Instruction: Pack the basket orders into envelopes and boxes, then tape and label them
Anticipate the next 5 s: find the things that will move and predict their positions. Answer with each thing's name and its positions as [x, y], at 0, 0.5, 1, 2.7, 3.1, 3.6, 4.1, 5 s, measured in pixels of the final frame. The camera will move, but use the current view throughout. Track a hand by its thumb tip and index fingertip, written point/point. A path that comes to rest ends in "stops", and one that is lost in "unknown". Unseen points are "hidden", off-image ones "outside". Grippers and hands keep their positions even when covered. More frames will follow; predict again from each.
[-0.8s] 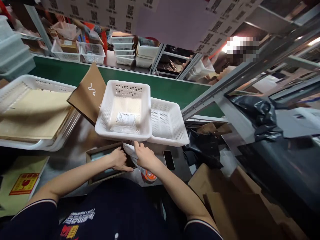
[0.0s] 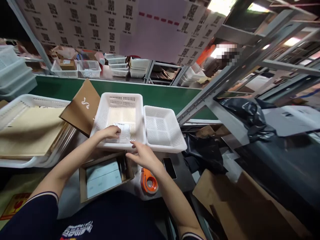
clear plastic cushioning wrap: [121, 134] [119, 120] [123, 144] [121, 170] [126, 168] [123, 169] hidden hidden
left hand: [119, 139]/[117, 138] [110, 121]/[103, 105] [115, 145]/[119, 148] [125, 160]/[121, 169] [123, 169]/[121, 168] [113, 174]/[117, 169] [100, 175]/[86, 163] [96, 191]/[98, 177]
right hand: [126, 154]/[128, 142] [121, 135]/[125, 130] [131, 148]/[128, 145] [133, 173]/[133, 167] [134, 172]/[132, 170] [129, 161]/[130, 164] [118, 173]/[121, 161] [116, 186]/[117, 159]

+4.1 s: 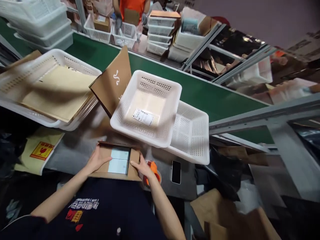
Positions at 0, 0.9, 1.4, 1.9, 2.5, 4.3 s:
brown cardboard shipping box: [117, 162] [118, 160] [118, 159] [118, 161] [119, 183] hidden
orange tape dispenser: [153, 173] [153, 173] [153, 171] [154, 170] [126, 181] [118, 180]
left hand: [112, 155]/[102, 139] [107, 170]/[110, 157] [107, 156]/[101, 148] [108, 156]/[106, 148] [104, 163]/[107, 159] unknown
right hand: [130, 160]/[134, 149] [126, 173]/[132, 148] unknown

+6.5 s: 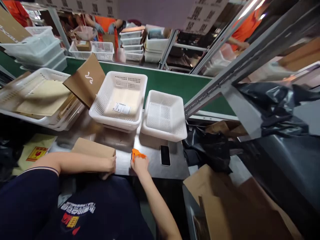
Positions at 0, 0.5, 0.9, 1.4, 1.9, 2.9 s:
white shipping label: [122, 109] [122, 109] [122, 107] [107, 123] [119, 162] [101, 163]
left hand: [118, 179]/[119, 175] [95, 169]/[111, 152] [79, 142]/[85, 138] [80, 130]/[83, 129] [96, 154]/[95, 156] [96, 159]/[97, 160]
right hand: [132, 161]/[135, 161] [125, 115]/[125, 116] [115, 104]/[118, 102] [98, 115]/[103, 120] [99, 155]/[109, 156] [98, 159]/[96, 159]

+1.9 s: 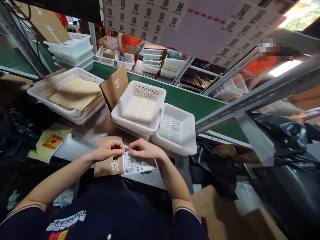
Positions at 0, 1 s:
white shipping label: [138, 163] [117, 161]
left hand: [125, 151]/[121, 154] [117, 156]/[115, 158]
right hand: [128, 153]/[135, 156] [120, 157]/[119, 156]

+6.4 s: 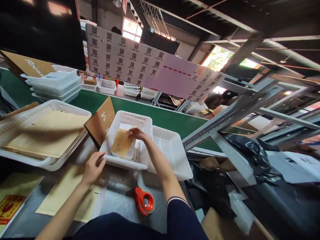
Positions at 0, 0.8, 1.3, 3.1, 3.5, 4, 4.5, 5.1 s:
white pouch with round tan pad: [129, 143] [161, 137] [190, 161] [156, 157] hidden hidden hidden hidden
white pouch with round tan pad: hidden [127, 147] [130, 136] [138, 153] [138, 178] [144, 180] [149, 182] [131, 201]
white pouch with round tan pad: hidden hidden hidden hidden hidden [130, 127] [133, 122] [149, 172]
left hand: [106, 158]/[108, 153] [127, 135]/[128, 130] [131, 134]/[128, 134] [144, 144]/[144, 145] [153, 163]/[156, 161] [133, 129]/[131, 128] [130, 113]/[131, 114] [148, 178]/[155, 180]
right hand: [129, 137]/[128, 135] [173, 140]/[172, 140] [196, 170]/[204, 171] [158, 158]/[159, 153] [153, 173]/[148, 167] unknown

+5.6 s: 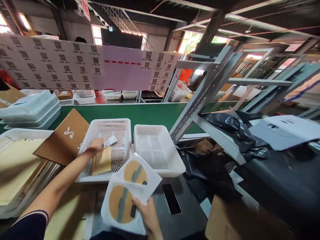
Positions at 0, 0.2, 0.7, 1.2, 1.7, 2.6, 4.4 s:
white pouch with round tan pad: [122, 204] [121, 201] outside outside outside outside [95, 199]
white pouch with round tan pad: [137, 175] [136, 172] [114, 203] hidden hidden hidden hidden
small tan sachet: [102, 145] [107, 147] [99, 231] outside outside [101, 227] [99, 180]
flat rectangular tan packet: [102, 161] [102, 161] [102, 161] [102, 161] [102, 161] [102, 161] [113, 171]
left hand: [108, 144]/[106, 142] [110, 153]/[112, 148] [93, 208]/[102, 186] [78, 210]/[86, 218] [93, 226]/[98, 221] [97, 221]/[97, 208] [86, 203]/[86, 204]
right hand: [133, 198]/[136, 191] [132, 194]/[133, 186] [109, 239]/[112, 217] unknown

